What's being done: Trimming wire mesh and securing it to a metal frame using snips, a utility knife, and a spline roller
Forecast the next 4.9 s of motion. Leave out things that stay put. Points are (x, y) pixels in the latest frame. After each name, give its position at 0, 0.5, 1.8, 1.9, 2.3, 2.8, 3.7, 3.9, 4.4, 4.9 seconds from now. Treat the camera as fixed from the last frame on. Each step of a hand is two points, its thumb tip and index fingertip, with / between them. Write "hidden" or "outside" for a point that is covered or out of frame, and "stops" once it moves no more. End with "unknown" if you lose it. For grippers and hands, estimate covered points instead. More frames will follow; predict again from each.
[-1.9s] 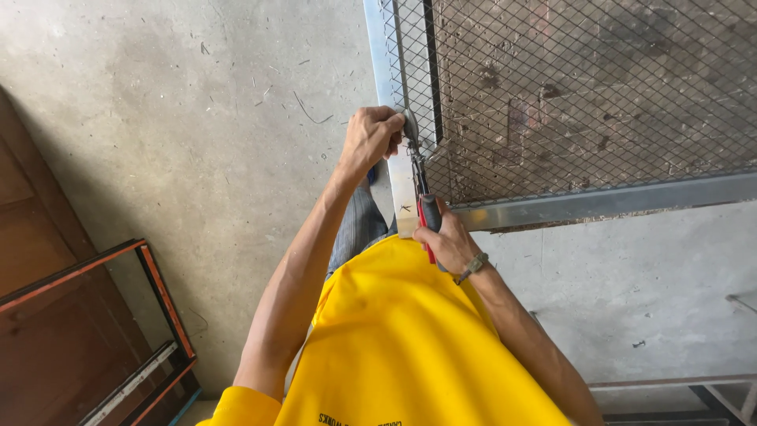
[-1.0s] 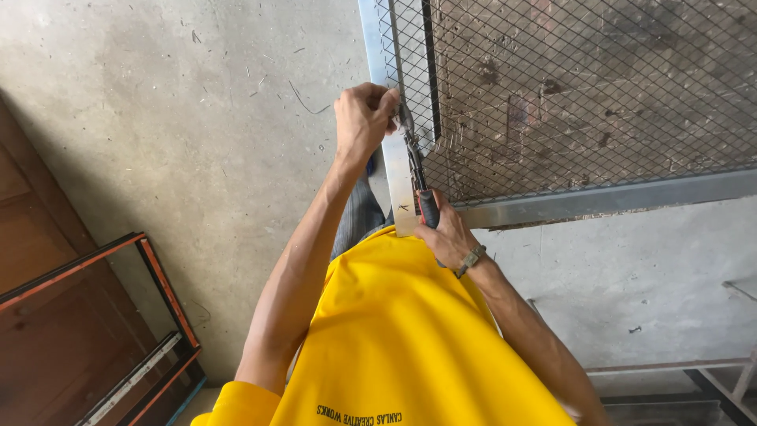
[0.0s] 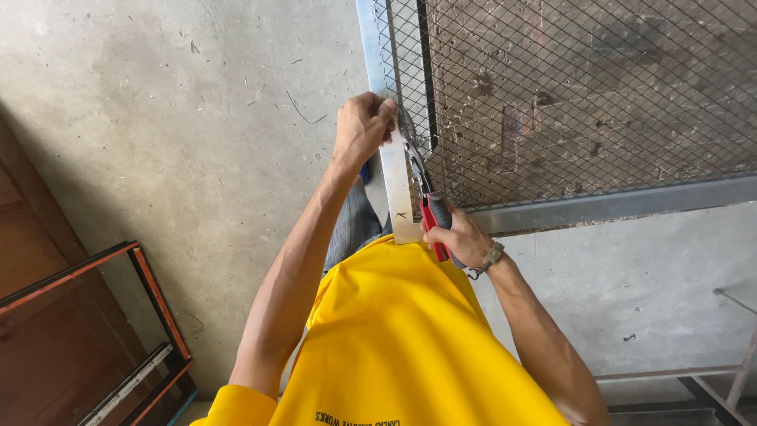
red and black tin snips: (423, 185) (420, 180) (414, 167) (415, 167) (411, 160) (409, 153) (408, 144) (409, 139) (407, 132) (405, 122)
thin strip of wire mesh: (393, 125) (392, 129) (392, 124) (391, 118) (388, 112) (391, 116) (388, 95) (387, 90) (384, 86) (382, 80)
left hand: (390, 102)/(394, 108) (393, 111)/(392, 110) (390, 109)/(392, 110) (391, 94)/(391, 106) (385, 71)/(382, 81) (382, 82)/(384, 88) (383, 73)/(386, 75) (381, 73)/(384, 75) (380, 71)/(382, 77) (376, 71)/(380, 79)
right hand: (422, 239)/(421, 225) (417, 233)/(421, 218) (411, 217)/(413, 197) (411, 214)/(414, 190) (409, 212)/(411, 193) (405, 207)/(407, 188) (403, 195)/(407, 175) (403, 193)/(410, 170) (404, 180)/(406, 160) (393, 173)/(398, 156)

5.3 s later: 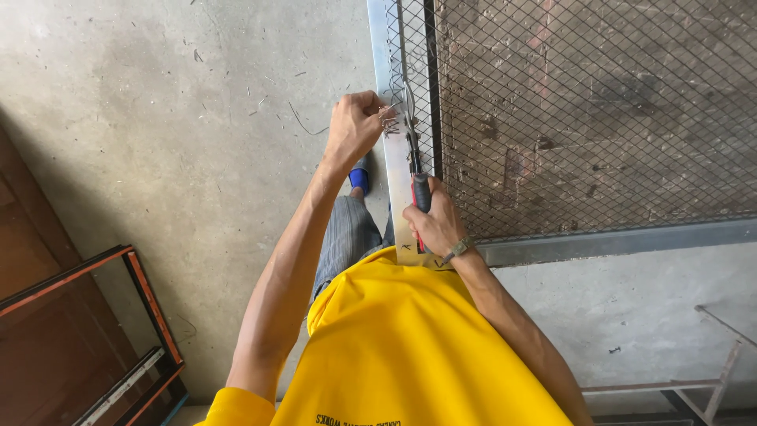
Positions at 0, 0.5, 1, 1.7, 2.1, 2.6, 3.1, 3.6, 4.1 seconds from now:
red and black tin snips: (416, 163) (415, 157) (416, 154) (415, 143) (414, 131) (412, 133) (410, 132) (412, 125) (409, 111)
thin strip of wire mesh: (392, 116) (390, 111) (384, 112) (385, 83) (381, 81) (382, 89) (377, 89) (377, 74) (363, 68)
left hand: (390, 113)/(389, 119) (387, 109)/(381, 121) (402, 76)/(385, 59) (397, 56)/(392, 68) (394, 55)/(393, 69) (388, 63)/(391, 72) (388, 64)/(389, 76) (387, 65)/(390, 73) (382, 58)/(383, 70)
right hand: (407, 212)/(412, 195) (407, 204)/(409, 184) (409, 202)/(415, 188) (407, 189)/(412, 173) (404, 180)/(410, 171) (399, 180)/(407, 170) (399, 174)/(407, 171) (400, 169)/(408, 154) (391, 158)/(399, 149)

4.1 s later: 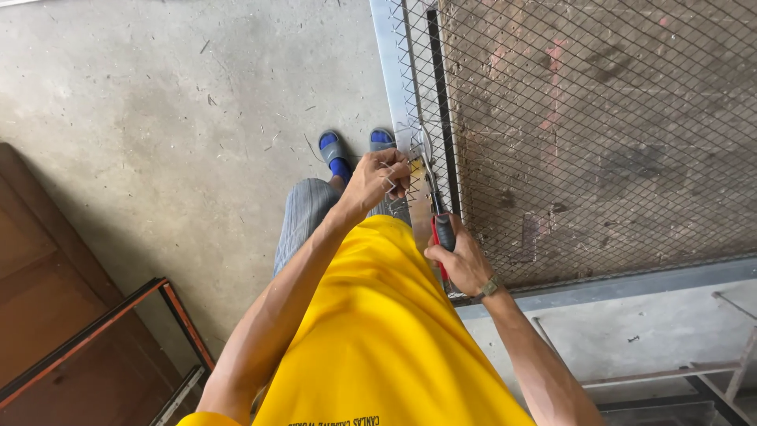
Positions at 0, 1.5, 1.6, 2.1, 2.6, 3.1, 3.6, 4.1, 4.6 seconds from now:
red and black tin snips: (436, 206) (439, 194) (439, 191) (435, 184) (435, 179) (434, 178) stops
thin strip of wire mesh: (394, 175) (372, 116) (381, 127) (366, 110) (349, 97) (344, 102) (334, 100) (324, 98) (337, 97)
left hand: (410, 167)/(411, 174) (416, 116)/(417, 133) (416, 117)/(416, 138) (414, 121)/(417, 134) (403, 86)/(405, 95) (408, 101)/(412, 98) (407, 98)/(409, 96) (409, 94)/(408, 102) (412, 86)/(407, 86)
right hand: (425, 252)/(430, 239) (435, 238)/(440, 214) (435, 235)/(439, 211) (430, 227)/(435, 207) (429, 225)/(432, 202) (426, 222)/(431, 195) (426, 218)/(433, 190) (426, 218)/(433, 203) (426, 218)/(432, 198)

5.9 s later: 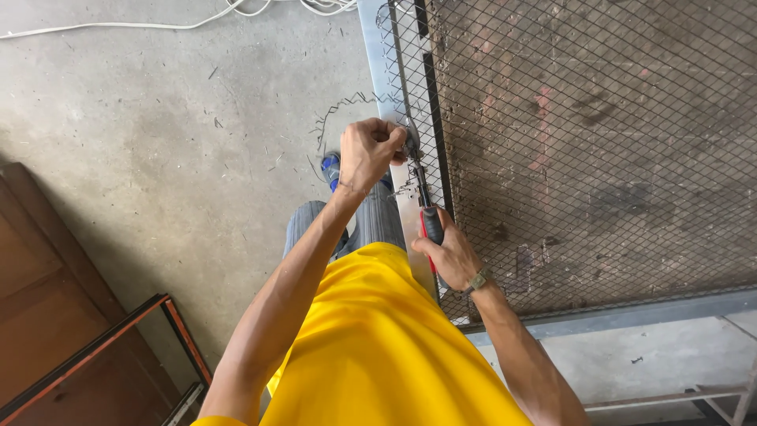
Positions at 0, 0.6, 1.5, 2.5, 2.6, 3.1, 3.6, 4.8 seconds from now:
red and black tin snips: (426, 201) (424, 194) (423, 181) (421, 175) (421, 175) (422, 171) (419, 168) (418, 153)
thin strip of wire mesh: (326, 118) (331, 94) (326, 85) (317, 76) (306, 76) (345, 39) (352, 31) (345, 25)
left hand: (405, 132)/(405, 139) (401, 133)/(406, 140) (401, 132)/(402, 141) (393, 94)/(391, 90) (392, 91)/(392, 89) (392, 81)/(392, 88) (393, 81)/(391, 87) (386, 84)/(391, 91)
right hand: (417, 243)/(423, 222) (418, 235)/(423, 214) (416, 226)/(421, 206) (409, 217)/(418, 207) (412, 219)/(419, 211) (411, 215)/(423, 187) (406, 211)/(418, 184) (410, 193)/(419, 174)

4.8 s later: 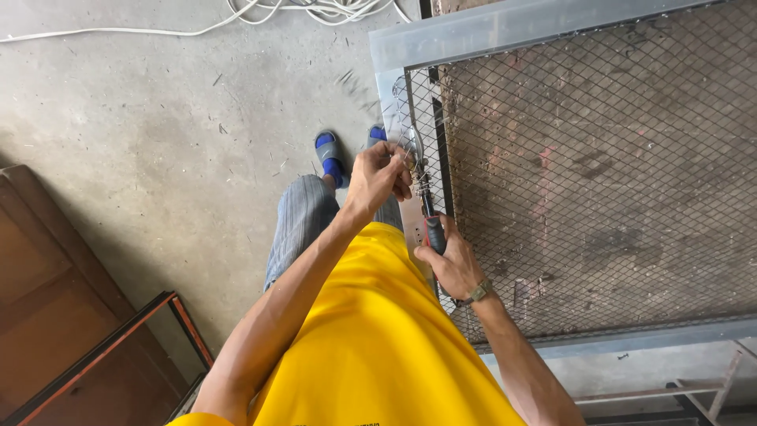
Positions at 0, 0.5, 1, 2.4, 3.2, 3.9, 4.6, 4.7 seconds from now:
red and black tin snips: (429, 209) (426, 204) (425, 204) (424, 184) (423, 179) (425, 175) stops
thin strip of wire mesh: (367, 104) (372, 88) (361, 99) (379, 76) (357, 76) (353, 77) (346, 77) (341, 78)
left hand: (403, 158)/(407, 161) (404, 157)/(408, 161) (425, 146)/(405, 130) (403, 132)/(403, 135) stops
right hand: (421, 249)/(429, 228) (416, 244)/(427, 232) (416, 247)/(427, 216) (410, 227)/(419, 216) (407, 219)/(415, 215) (411, 215)/(420, 205) stops

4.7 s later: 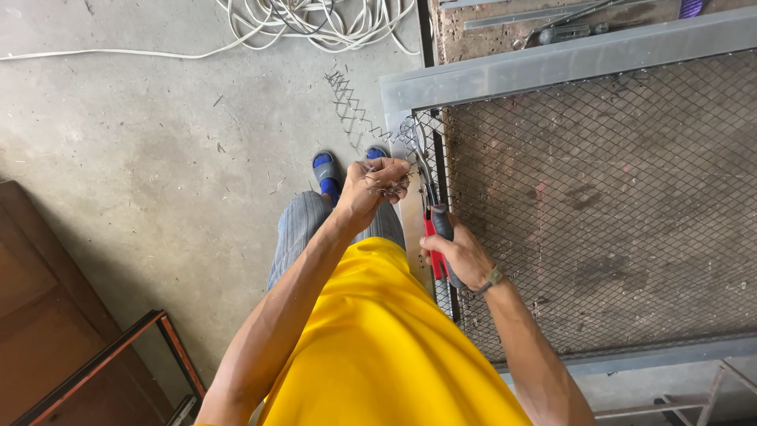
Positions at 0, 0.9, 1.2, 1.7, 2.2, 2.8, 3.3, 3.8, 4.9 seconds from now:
red and black tin snips: (433, 205) (434, 199) (435, 199) (439, 220) (513, 354) outside outside outside outside
thin strip of wire mesh: (351, 116) (368, 114) (359, 117) (312, 133) (273, 171) (354, 174) hidden hidden hidden
left hand: (407, 164)/(407, 169) (408, 165)/(409, 168) (408, 165)/(409, 168) (355, 171)/(359, 173) (239, 161)/(242, 158) (323, 167)/(310, 172) (413, 342)/(455, 328) (408, 311)/(451, 313) (524, 42)/outside
right hand: (420, 241)/(426, 232) (423, 236)/(427, 223) (423, 236)/(428, 227) (427, 264)/(429, 250) (475, 375)/(482, 351) outside outside outside (473, 328)/(496, 315)

